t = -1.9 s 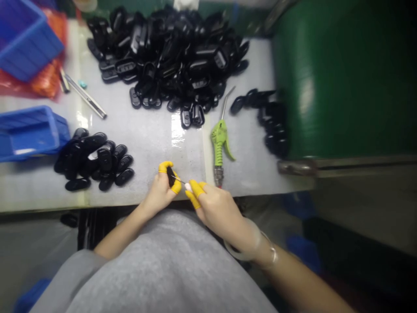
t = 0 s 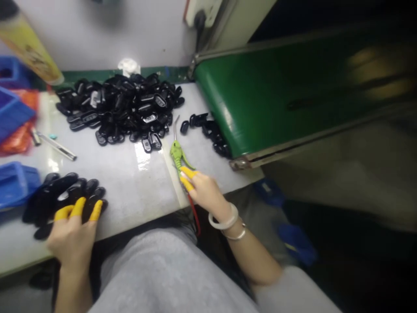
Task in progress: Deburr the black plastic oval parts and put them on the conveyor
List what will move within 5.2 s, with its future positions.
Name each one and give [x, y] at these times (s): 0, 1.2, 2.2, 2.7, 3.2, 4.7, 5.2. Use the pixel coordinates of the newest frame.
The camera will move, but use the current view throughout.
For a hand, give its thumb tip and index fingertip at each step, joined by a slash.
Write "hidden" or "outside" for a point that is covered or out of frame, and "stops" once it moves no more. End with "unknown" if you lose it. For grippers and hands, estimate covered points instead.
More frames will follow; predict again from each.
white-handled deburring tool: [182, 175] [167, 200] [167, 202] [164, 200] [179, 190] outside [263, 166]
black plastic oval part: hidden [149, 192] [151, 196] [152, 197] [140, 190] hidden hidden
left hand: [96, 206]/[80, 196] [160, 196]/[151, 180] [159, 197]/[152, 187] [158, 199]/[156, 191] [153, 197]/[149, 196] [177, 201]/[153, 172] [166, 192]/[166, 182]
right hand: [183, 178]/[181, 171] [170, 203]/[166, 196] [170, 206]/[167, 204] [171, 206]/[167, 204] [179, 194]/[176, 187] outside/[404, 175] [255, 162]/[256, 167]

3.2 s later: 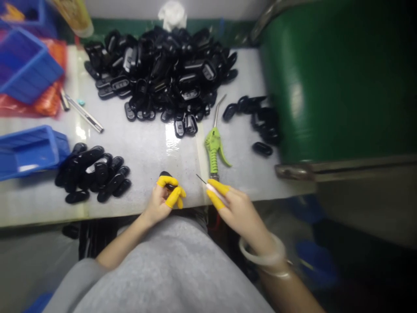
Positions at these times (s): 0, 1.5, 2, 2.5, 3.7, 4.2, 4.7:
white-handled deburring tool: [210, 187] hidden [342, 183] [252, 168] [187, 195] stops
black plastic oval part: [262, 149] [262, 149] [262, 149] [231, 166] [171, 184] stops
left hand: [182, 190]/[175, 186] [213, 204]/[186, 162] [195, 187]/[195, 175] [195, 199]/[190, 168] [182, 187]/[175, 177] stops

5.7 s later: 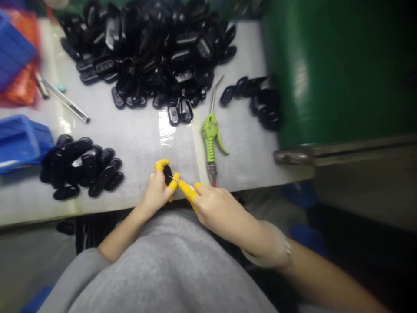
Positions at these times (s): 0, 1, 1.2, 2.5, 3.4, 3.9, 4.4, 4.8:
white-handled deburring tool: [184, 185] [184, 186] [185, 186] [209, 169] [272, 132] [286, 121] [301, 109] [263, 93]
black plastic oval part: [167, 174] [168, 174] [169, 175] [165, 174] [70, 191] hidden hidden hidden
left hand: [176, 175]/[170, 165] [177, 175]/[171, 165] [178, 176]/[171, 166] [177, 174]/[170, 160] [88, 182]/[77, 172] unknown
right hand: [196, 198]/[187, 198] [192, 201]/[190, 202] [195, 201]/[191, 201] [209, 175]/[205, 160] [255, 131]/[254, 142] unknown

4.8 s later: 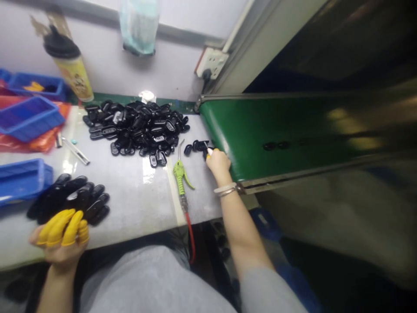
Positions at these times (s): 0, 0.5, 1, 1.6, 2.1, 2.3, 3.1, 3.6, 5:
white-handled deburring tool: [210, 150] [212, 147] [226, 146] [210, 161] [212, 173] [212, 170] [211, 166] [224, 189] [171, 213]
bunch of black plastic oval parts: [202, 147] [202, 147] [202, 147] [202, 147] [210, 156] [210, 156] [207, 160] [201, 171] [201, 171]
left hand: [84, 220]/[82, 215] [80, 223]/[78, 218] [84, 222]/[82, 217] [188, 166]/[194, 159] [209, 152]/[209, 149] [211, 152]/[209, 148] [210, 161]/[209, 158] [203, 159]/[206, 156] [163, 211]/[157, 195]
right hand: [210, 155]/[213, 155] [210, 152]/[213, 153] [213, 150]/[211, 155] [210, 161]/[210, 156] [212, 170]/[209, 164] [212, 168]/[213, 160] [209, 166]/[211, 164] [221, 184]/[215, 184] [177, 216]/[173, 211]

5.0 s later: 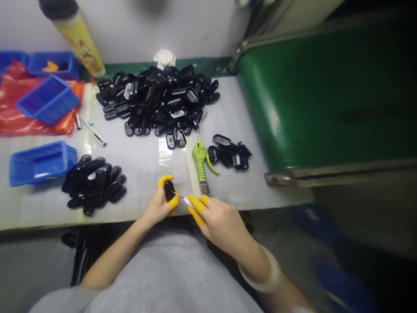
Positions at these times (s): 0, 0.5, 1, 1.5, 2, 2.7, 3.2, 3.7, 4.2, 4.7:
white-handled deburring tool: [187, 201] [183, 199] [183, 198] [183, 199] [215, 194] [343, 105] [190, 205] [184, 203] [184, 205] [180, 204]
black plastic oval part: [169, 190] [168, 190] [168, 190] [169, 190] [169, 186] [117, 173] [124, 171] stops
left hand: [179, 196]/[173, 179] [175, 194]/[171, 182] [175, 194]/[172, 183] [176, 195]/[172, 183] [176, 191]/[173, 177] [125, 169]/[122, 165] [183, 198]/[175, 174] [177, 195]/[171, 185] [177, 196]/[172, 187] [175, 193]/[170, 186]
right hand: [194, 206]/[190, 198] [191, 204]/[186, 200] [194, 205]/[185, 200] [190, 205]/[185, 200] [211, 196]/[209, 191] [326, 107]/[336, 109] [176, 205]/[178, 196] [193, 209]/[186, 200] [194, 212]/[190, 210] [192, 212]/[185, 207]

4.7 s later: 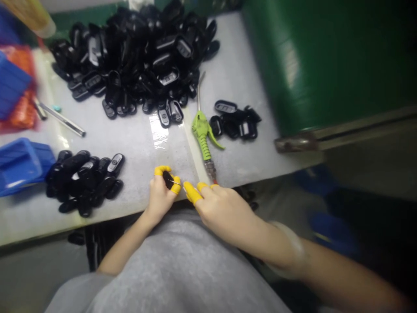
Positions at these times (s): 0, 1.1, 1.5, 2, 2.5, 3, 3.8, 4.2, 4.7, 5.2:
white-handled deburring tool: [185, 190] [187, 192] [203, 187] [210, 164] outside [231, 176] [192, 186] [194, 186] [189, 186] [189, 182]
black plastic oval part: [167, 179] [168, 178] [166, 177] [132, 169] [130, 170] stops
black plastic oval part: hidden hidden hidden hidden hidden [216, 166] [171, 178] stops
left hand: [178, 178]/[170, 171] [178, 179]/[171, 172] [180, 177]/[169, 169] [136, 171]/[131, 161] [145, 169]/[137, 157] [196, 189]/[190, 162] [182, 180]/[175, 169] stops
right hand: [200, 197]/[191, 192] [195, 197]/[188, 189] [208, 192]/[197, 182] [212, 169]/[212, 166] [404, 28]/outside [212, 175]/[212, 148] [202, 189]/[196, 185] [205, 191]/[202, 190] [203, 192]/[190, 183] [204, 193]/[191, 185]

